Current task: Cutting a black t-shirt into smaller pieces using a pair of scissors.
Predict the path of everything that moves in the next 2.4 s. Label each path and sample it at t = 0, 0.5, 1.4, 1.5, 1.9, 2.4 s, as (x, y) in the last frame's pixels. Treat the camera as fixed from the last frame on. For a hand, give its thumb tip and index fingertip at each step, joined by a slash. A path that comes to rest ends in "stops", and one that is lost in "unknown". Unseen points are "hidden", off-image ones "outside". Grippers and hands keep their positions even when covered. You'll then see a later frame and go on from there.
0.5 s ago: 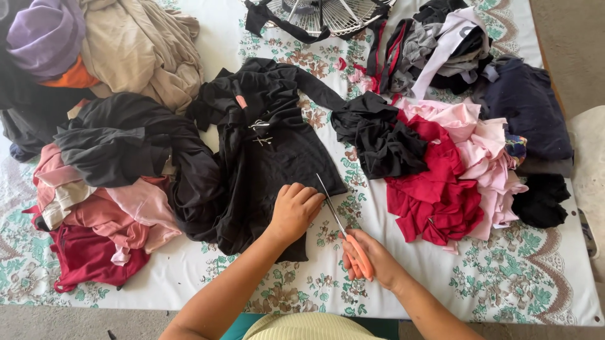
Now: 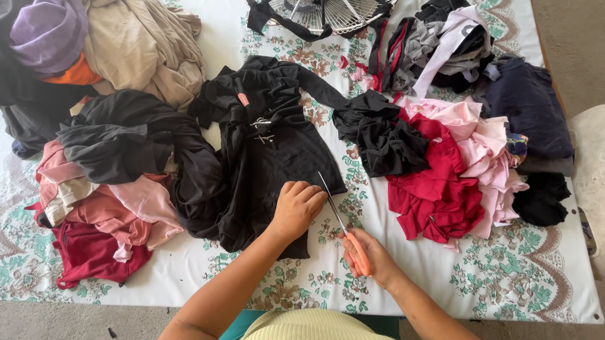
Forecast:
left hand: (322, 201)/(325, 194) (324, 202)/(328, 194) (329, 201)/(327, 200) (329, 201)/(327, 199) (329, 202)/(327, 200) (326, 237)/(334, 218)
right hand: (346, 239)/(338, 239) (347, 237)/(343, 245) (339, 229)/(337, 230) (339, 225)/(336, 229) (339, 227)/(338, 229) (347, 228)/(349, 238)

